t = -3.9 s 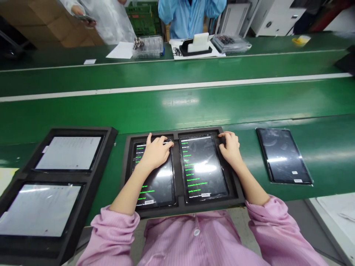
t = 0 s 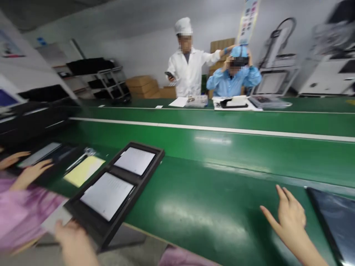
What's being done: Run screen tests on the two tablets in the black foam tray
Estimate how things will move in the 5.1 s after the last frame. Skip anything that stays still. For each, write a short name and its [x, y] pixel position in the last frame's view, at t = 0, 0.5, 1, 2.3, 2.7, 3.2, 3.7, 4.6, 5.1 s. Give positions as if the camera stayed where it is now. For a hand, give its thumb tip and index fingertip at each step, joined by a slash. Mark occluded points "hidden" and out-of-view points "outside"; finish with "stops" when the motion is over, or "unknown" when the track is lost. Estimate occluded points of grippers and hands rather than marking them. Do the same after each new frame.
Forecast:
black foam tray with two tablets: [148, 178] [164, 187] [208, 202] [211, 206] [211, 207] [206, 209] [207, 203] [209, 209] [209, 208]
right hand: [262, 205]/[276, 186] [197, 231]/[197, 212] [245, 214]/[245, 202] [243, 230]/[235, 210] [248, 221]/[240, 203] [230, 225]/[226, 204] [225, 224]/[223, 201] [240, 225]/[234, 205] [245, 184]/[237, 179]

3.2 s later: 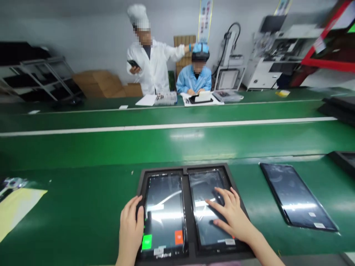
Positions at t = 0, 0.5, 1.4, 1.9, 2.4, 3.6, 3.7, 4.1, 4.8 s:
black foam tray with two tablets: [187, 212] [187, 205] [190, 211] [191, 208] [190, 209] [188, 209] [187, 207] stops
left hand: [140, 206]/[141, 198] [138, 205]/[141, 197] [147, 213]/[153, 210] [167, 182]/[176, 174] [174, 181]/[178, 179] [172, 173]/[170, 173] [173, 173]/[170, 172] [173, 170]/[169, 171] [215, 166]/[212, 164]
right hand: [211, 219]/[205, 200] [207, 220]/[202, 197] [219, 216]/[212, 200] [219, 176]/[212, 173] [215, 175]/[209, 174] [225, 177]/[217, 169] [226, 177]/[216, 168] [227, 176]/[216, 164] [226, 175]/[215, 162]

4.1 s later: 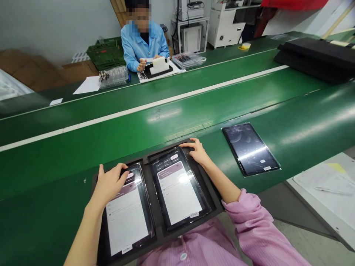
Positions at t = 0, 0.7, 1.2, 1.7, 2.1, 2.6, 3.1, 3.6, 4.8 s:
black foam tray with two tablets: [154, 198] [153, 199] [156, 200] [159, 199] [160, 199] [161, 199] [158, 201] [158, 200] [161, 200]
left hand: [128, 170]/[127, 171] [173, 151]/[174, 148] [137, 189]/[139, 167] [147, 179]/[144, 169] [147, 179]/[144, 169] [148, 176]/[144, 169] [140, 202]/[142, 167] [107, 196]/[119, 176] [137, 179]/[150, 174]
right hand: [192, 154]/[180, 146] [191, 154]/[178, 144] [176, 179]/[171, 181] [201, 166]/[196, 164] [202, 168]/[196, 167] [202, 167]/[195, 163] [188, 185]/[183, 189] [189, 181]/[185, 184] [198, 167]/[191, 160]

